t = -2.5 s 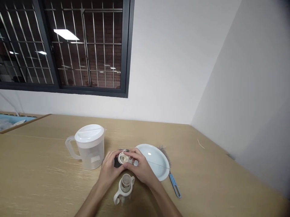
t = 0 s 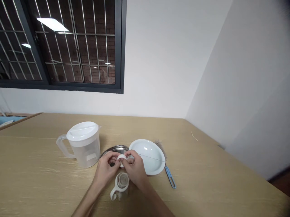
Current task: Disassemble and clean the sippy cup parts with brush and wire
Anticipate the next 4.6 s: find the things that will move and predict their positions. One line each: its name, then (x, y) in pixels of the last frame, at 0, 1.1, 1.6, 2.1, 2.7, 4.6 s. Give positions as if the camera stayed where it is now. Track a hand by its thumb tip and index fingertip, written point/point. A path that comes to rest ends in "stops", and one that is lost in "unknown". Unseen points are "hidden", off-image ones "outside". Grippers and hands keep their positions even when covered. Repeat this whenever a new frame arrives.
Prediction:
white screw collar ring: (122, 160) (124, 155) (126, 156) (127, 157) (124, 175) (121, 175)
clear silicone nipple: hidden (124, 155) (126, 156) (132, 156) (125, 171) hidden
left hand: (121, 159)/(122, 157) (123, 159)/(124, 150) (124, 160)/(125, 151) (121, 166)/(123, 150) (125, 195)/(130, 171) (125, 196)/(127, 174)
right hand: (121, 157)/(124, 158) (125, 155)/(123, 152) (126, 153)/(125, 153) (130, 155)/(129, 146) (126, 185)/(118, 170) (120, 181)/(121, 176)

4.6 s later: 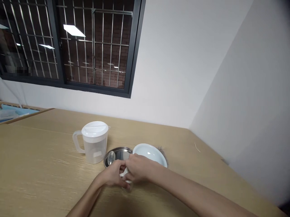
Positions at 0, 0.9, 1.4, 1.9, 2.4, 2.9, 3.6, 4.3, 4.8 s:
left hand: (129, 192)/(132, 173) (129, 190)/(131, 173) (128, 191)/(131, 173) (129, 189)/(131, 173) (128, 190)/(131, 173) (127, 190)/(133, 172) (126, 189)/(130, 173) (125, 185)/(130, 173) (126, 184)/(128, 173)

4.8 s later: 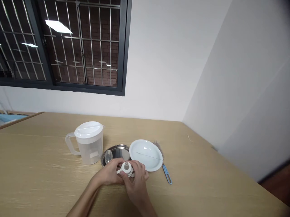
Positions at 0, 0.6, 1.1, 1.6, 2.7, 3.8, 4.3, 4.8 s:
clear dome cap: (108, 157) (108, 157) (119, 144) (127, 159) (126, 159) (125, 159) (125, 158) (129, 165)
left hand: (124, 181)/(126, 170) (123, 190)/(125, 169) (124, 183)/(125, 166) (125, 179)/(127, 163) (125, 179)/(126, 165) (107, 157)/(106, 155) (131, 170)/(127, 161) (133, 176)/(131, 164)
right hand: (123, 171)/(125, 164) (113, 155)/(110, 147) (117, 147)/(117, 143) (128, 164)/(125, 157) (128, 166)/(124, 160) unknown

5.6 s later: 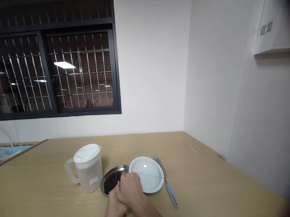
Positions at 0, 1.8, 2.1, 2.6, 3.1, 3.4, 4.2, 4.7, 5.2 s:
sippy cup bottle with white handles: hidden hidden (134, 196) (129, 195) (127, 199) (128, 198) (127, 199) (128, 197) (129, 196)
white screw collar ring: hidden hidden (133, 186) (129, 186) (127, 189) (127, 189) (126, 188) (130, 174) (127, 176)
clear silicone nipple: hidden hidden (133, 182) (129, 183) (126, 186) (127, 185) (126, 185) (131, 169) (129, 171)
clear dome cap: (124, 175) (143, 177) stops
right hand: (119, 184)/(122, 184) (146, 160)/(144, 163) (135, 178)/(134, 170) (125, 197)/(130, 185) (127, 202)/(121, 182) (127, 203)/(126, 170) (127, 201)/(125, 169) (130, 178)/(130, 162) (126, 181)/(127, 166)

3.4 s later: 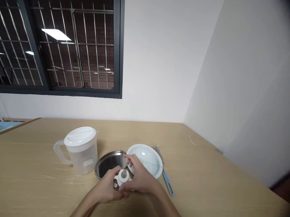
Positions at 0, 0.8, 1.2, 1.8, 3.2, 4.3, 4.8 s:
white screw collar ring: (124, 176) (122, 176) (129, 162) (126, 165) (163, 142) (131, 161) (127, 162)
clear silicone nipple: (124, 172) (122, 173) (130, 157) (127, 160) (141, 140) (137, 159) (133, 160)
left hand: (126, 195)/(126, 180) (124, 193)/(125, 177) (126, 196)/(127, 173) (124, 173)/(126, 176) (139, 144)/(137, 146) (128, 165)/(129, 154) (126, 169)/(126, 155)
right hand: (123, 191)/(124, 157) (123, 189)/(123, 156) (128, 167)/(130, 150) (124, 171)/(126, 153) (165, 141)/(160, 142) (132, 167)/(133, 152) (131, 162)/(133, 156)

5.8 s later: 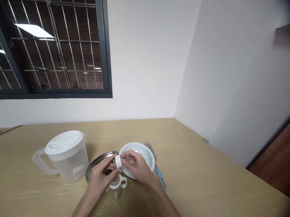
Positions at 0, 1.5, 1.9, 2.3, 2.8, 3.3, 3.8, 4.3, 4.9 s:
white screw collar ring: (118, 162) (140, 152) stops
clear silicone nipple: (124, 160) hidden (141, 162) stops
plastic pitcher with white lid: (68, 157) (68, 157) (68, 157) (68, 157) (70, 157) (51, 168) (83, 167) (91, 167) (91, 164)
left hand: (119, 168)/(116, 154) (114, 190)/(117, 168) (112, 202)/(116, 169) (62, 170)/(62, 167) (44, 150)/(48, 153) (24, 149)/(22, 155) (99, 155)/(84, 152) (108, 158)/(95, 152) (108, 158)/(96, 151)
right hand: (122, 160)/(121, 157) (142, 154)/(139, 146) (145, 146)/(142, 147) (151, 143)/(149, 148) (149, 143)/(148, 150) (148, 144)/(147, 151) (145, 146)/(145, 153) stops

